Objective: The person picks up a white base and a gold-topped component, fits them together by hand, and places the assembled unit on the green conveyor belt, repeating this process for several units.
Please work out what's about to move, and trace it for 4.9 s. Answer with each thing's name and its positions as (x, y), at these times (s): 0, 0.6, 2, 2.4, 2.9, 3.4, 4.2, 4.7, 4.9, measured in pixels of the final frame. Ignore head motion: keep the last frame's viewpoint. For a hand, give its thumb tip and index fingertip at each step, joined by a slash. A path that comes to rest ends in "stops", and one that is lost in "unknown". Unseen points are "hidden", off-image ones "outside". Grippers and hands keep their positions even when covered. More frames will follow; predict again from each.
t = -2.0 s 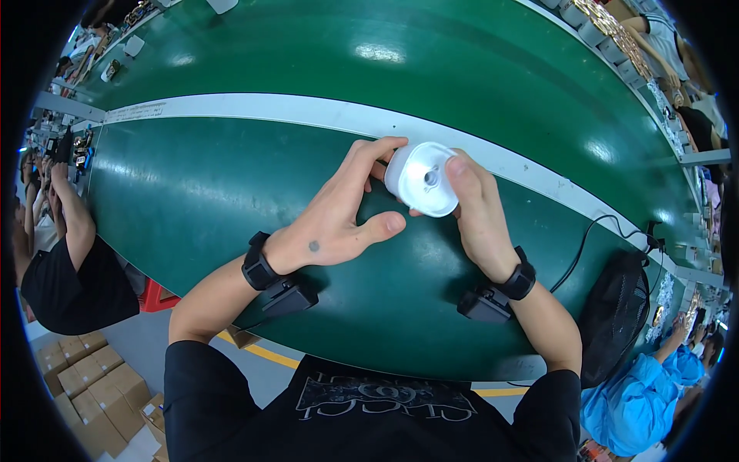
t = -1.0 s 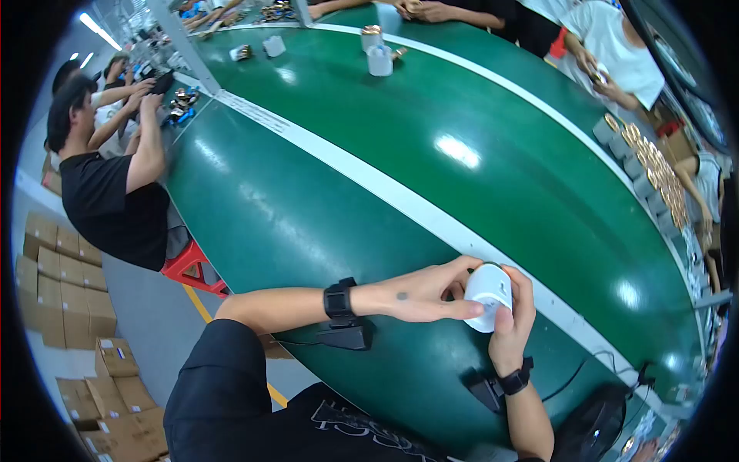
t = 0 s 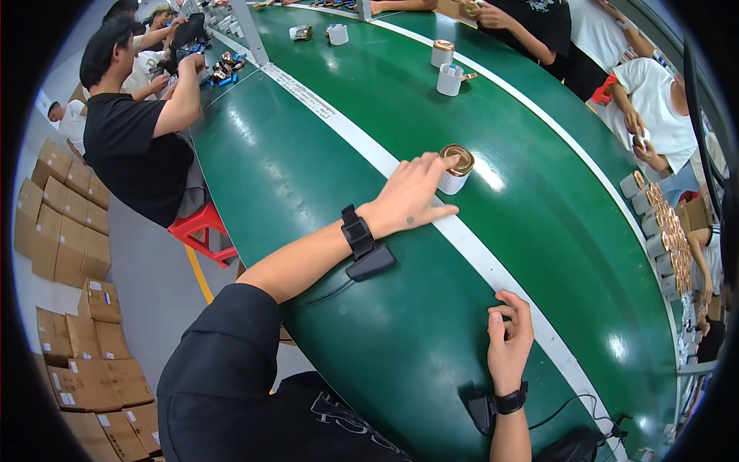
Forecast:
assembled white unit with gold top: (455, 169) (466, 195) stops
white ribbed base: (449, 80) (449, 80) (474, 96) (492, 148) (479, 323) (459, 322) (461, 339) (464, 324) (459, 320)
gold top with side panel: (469, 77) (469, 77) (501, 94) (537, 142) (531, 299) (524, 296) (528, 319) (544, 326) (537, 327)
left hand: (445, 201)/(451, 156) (472, 337)/(489, 320) (467, 99)/(468, 84) (470, 155)/(468, 136) (438, 342)/(451, 324) (430, 348)/(466, 306) (424, 370)/(461, 322) (426, 357)/(457, 298) (427, 350)/(454, 300)
right hand: (492, 315)/(502, 295) (483, 319)/(487, 307) (470, 305)/(470, 302) (494, 302)/(493, 285) (545, 302)/(481, 285) (542, 307)/(501, 274) (531, 302)/(487, 275) (517, 335)/(508, 279) (510, 331)/(496, 281)

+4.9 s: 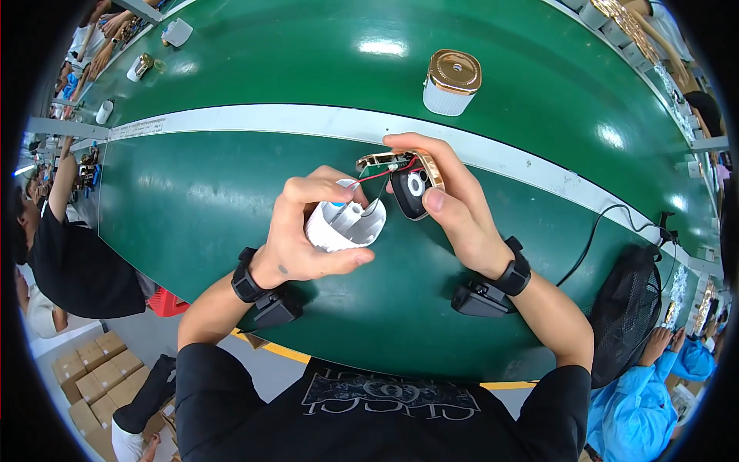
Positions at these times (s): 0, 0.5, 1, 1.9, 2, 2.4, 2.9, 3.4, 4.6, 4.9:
white ribbed base: (345, 223) (361, 213) (364, 217) (363, 213) (363, 213) (362, 214) (360, 212) (362, 210) (365, 219) (367, 228)
gold top with side panel: (413, 181) (417, 176) (418, 177) (414, 197) (412, 198) (408, 204) (398, 199) (403, 196) (407, 207) (403, 198)
left hand: (368, 265)/(345, 196) (382, 253)/(355, 176) (386, 246)/(374, 188) (379, 233)/(365, 178) (378, 232)/(365, 178) (376, 235)/(366, 176) (379, 230)/(368, 163) (381, 233)/(370, 165) (386, 255)/(378, 168) (386, 240)/(376, 174)
right hand: (428, 194)/(391, 139) (425, 189)/(391, 137) (413, 211)/(405, 139) (393, 241)/(394, 162) (390, 243)/(393, 162) (383, 249)/(388, 166) (378, 244)/(382, 158) (387, 240)/(386, 157) (395, 248)/(379, 174) (396, 232)/(382, 175)

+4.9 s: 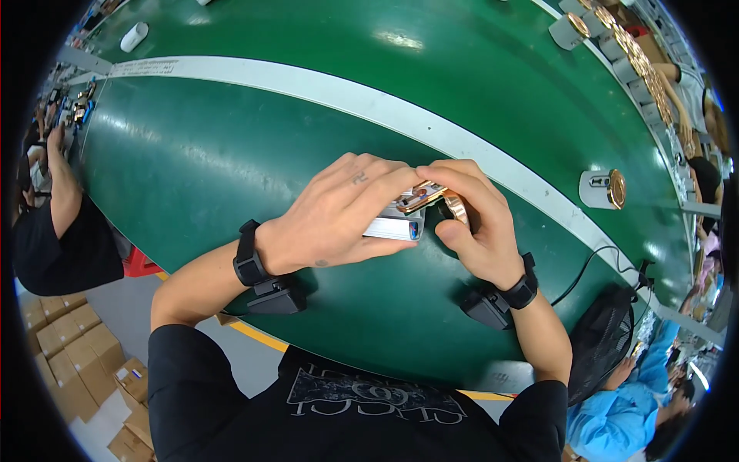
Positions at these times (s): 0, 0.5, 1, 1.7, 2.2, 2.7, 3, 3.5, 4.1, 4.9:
gold top with side panel: (445, 202) (453, 197) (449, 203) (437, 210) (439, 229) (431, 231) (430, 215) (437, 206) (449, 200) (433, 206)
left hand: (407, 239)/(419, 170) (412, 249)/(427, 171) (409, 247)/(426, 169) (406, 241)/(420, 173) (409, 241)/(427, 183) (406, 235)/(426, 186) (409, 233)/(427, 176) stops
right hand: (433, 236)/(424, 173) (452, 250)/(430, 187) (425, 256)/(418, 202) (410, 260)/(421, 235) (407, 260)/(419, 256) (399, 263)/(407, 263) (403, 251)/(407, 240) (405, 243)/(421, 213) (410, 240)/(429, 196) (398, 249)/(412, 204)

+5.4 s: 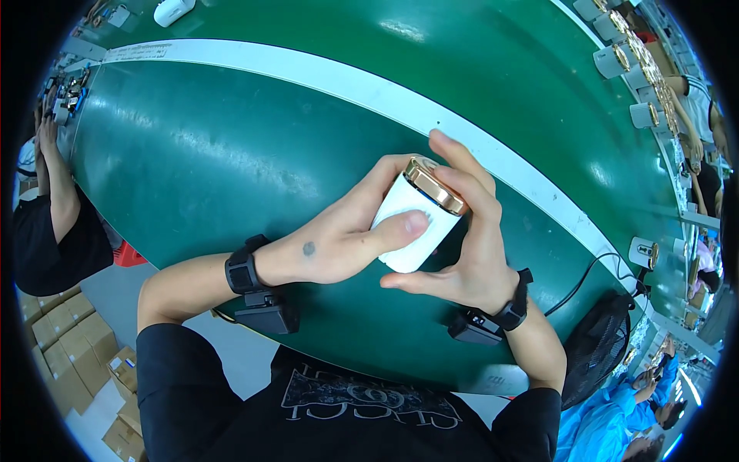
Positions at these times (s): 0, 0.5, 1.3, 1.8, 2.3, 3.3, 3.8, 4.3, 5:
white ribbed base: (413, 223) (431, 212) (428, 212) (425, 209) (443, 232) (494, 115) (590, 124) stops
gold top with side panel: (436, 185) (445, 165) (393, 192) (389, 182) (452, 182) (527, 94) (605, 99) stops
white ribbed base: hidden hidden hidden hidden outside outside outside (431, 13) (412, 145)
gold top with side panel: hidden hidden hidden hidden outside outside outside (480, 31) (440, 193)
left hand: (431, 238)/(423, 162) (409, 269)/(424, 141) (411, 220)/(411, 164) (408, 228)/(416, 156) (382, 243)/(411, 130) (452, 109)/(455, 42) (447, 15)/outside (426, 46)/outside (389, 181)/(402, 102)
right hand: (385, 276)/(434, 156) (412, 264)/(448, 149) (436, 215)/(439, 145) (433, 230)/(445, 142) (411, 247)/(444, 135) (441, 180)/(461, 149) (424, 185)/(435, 163) (440, 181)/(462, 140) (406, 213)/(470, 145)

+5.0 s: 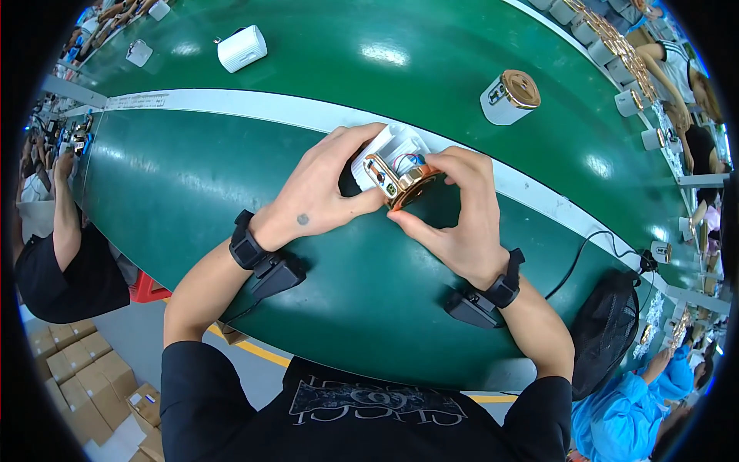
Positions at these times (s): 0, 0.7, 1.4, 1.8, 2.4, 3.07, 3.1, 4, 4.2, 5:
white ribbed base: (387, 157) (407, 186) (408, 207) (408, 203) (400, 197) (398, 186) (399, 187) (400, 194) (401, 195) (394, 181)
gold top with side panel: (409, 185) (450, 165) (430, 170) (419, 165) (444, 157) (453, 160) (455, 160) (437, 153) (438, 155) (449, 154)
left hand: (377, 194)/(380, 129) (393, 221)/(399, 152) (386, 226)/(408, 201) (389, 228)/(401, 195) (381, 226)/(398, 159) (379, 216)/(401, 149) (379, 216)/(401, 149) (380, 221)/(417, 178) (380, 221)/(416, 180) (380, 210)/(381, 141)
right hand: (395, 219)/(432, 149) (472, 190)/(451, 137) (436, 203)/(429, 142) (430, 186)/(420, 149) (447, 185)/(450, 137) (456, 193)/(462, 131) (456, 194)/(463, 131) (439, 181)/(442, 129) (440, 178)/(440, 131) (456, 183)/(458, 134)

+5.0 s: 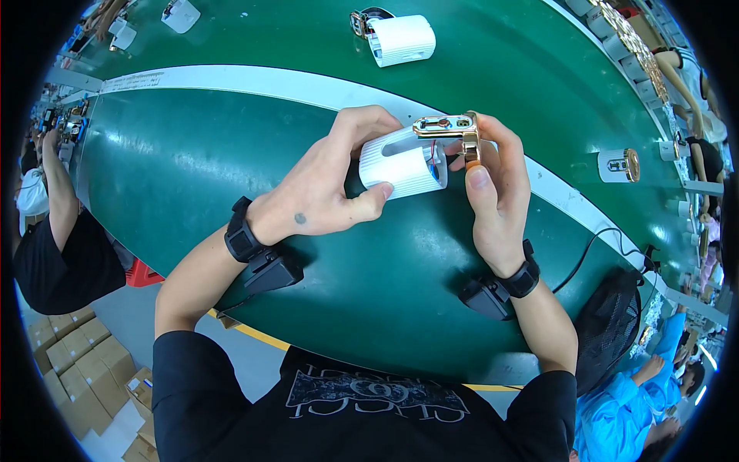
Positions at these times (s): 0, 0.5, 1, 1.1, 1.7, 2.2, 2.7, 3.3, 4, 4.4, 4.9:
white ribbed base: (402, 163) (399, 162) (396, 159) (396, 158) (397, 161) (395, 169) (423, 179) (442, 176) (407, 195) (386, 189) (387, 189)
gold top with side panel: (466, 136) (463, 138) (465, 137) (465, 138) (459, 151) (441, 156) (437, 135) (407, 155) (423, 156) (424, 169) (444, 161)
left hand: (384, 192)/(388, 118) (378, 187)/(388, 117) (377, 184)/(383, 117) (377, 184)/(384, 116) (376, 189)/(393, 124) (395, 199)/(415, 122) (410, 164)/(415, 133) (429, 187)/(422, 150) (420, 196)/(429, 155) (410, 220)/(403, 147) (401, 226)/(400, 148)
right hand: (470, 167)/(473, 114) (466, 170)/(472, 115) (471, 170)/(472, 117) (470, 170)/(472, 117) (453, 182)/(470, 119) (434, 189)/(444, 124) (399, 219)/(449, 114) (485, 149)/(443, 137) (424, 217)/(448, 125) (421, 197)/(424, 144) (436, 195)/(442, 137)

